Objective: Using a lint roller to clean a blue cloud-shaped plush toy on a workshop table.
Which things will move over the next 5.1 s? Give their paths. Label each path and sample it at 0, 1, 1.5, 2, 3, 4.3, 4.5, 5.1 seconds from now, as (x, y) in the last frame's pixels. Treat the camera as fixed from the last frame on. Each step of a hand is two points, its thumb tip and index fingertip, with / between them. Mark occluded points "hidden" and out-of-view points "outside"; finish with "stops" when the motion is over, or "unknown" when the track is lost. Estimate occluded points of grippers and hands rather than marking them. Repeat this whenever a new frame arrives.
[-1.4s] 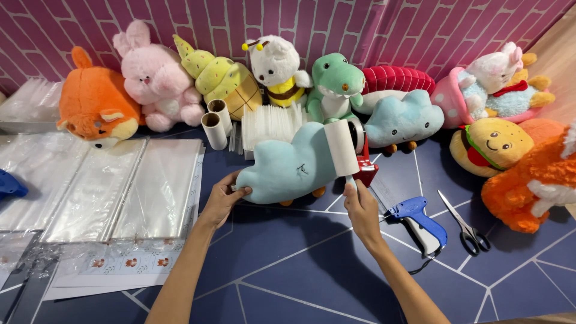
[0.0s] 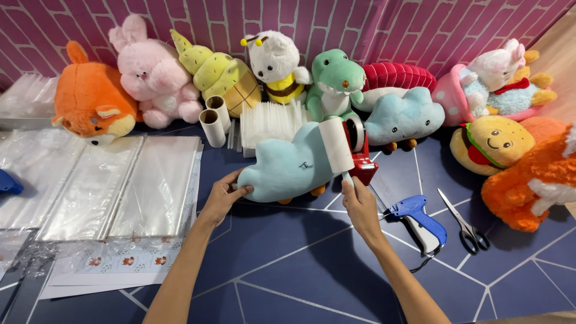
blue cloud plush toy: (290, 167) (292, 169) (293, 167) (292, 168) (293, 167) (267, 182) stops
lint roller with light blue handle: (338, 154) (318, 163) (296, 178) (322, 163) (283, 189) (338, 172) (338, 173) (334, 177)
left hand: (255, 188)/(250, 169) (259, 186)/(253, 168) (259, 185)/(253, 168) (258, 184)/(251, 168) (260, 183)/(252, 166) (220, 197)/(221, 183) (223, 199)/(224, 185) (226, 198)/(227, 184)
right hand: (346, 181)/(342, 196) (329, 190)/(328, 205) (311, 204)/(313, 217) (332, 190)/(331, 204) (302, 213)/(306, 221) (350, 198)/(344, 199) (349, 199)/(346, 202) (341, 203)/(347, 197)

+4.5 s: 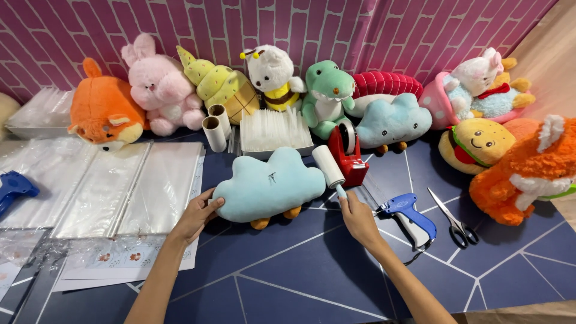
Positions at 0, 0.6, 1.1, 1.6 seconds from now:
right hand: (342, 198)/(340, 201) (336, 202)/(342, 196) (365, 197)/(366, 192) (472, 239)/(476, 235)

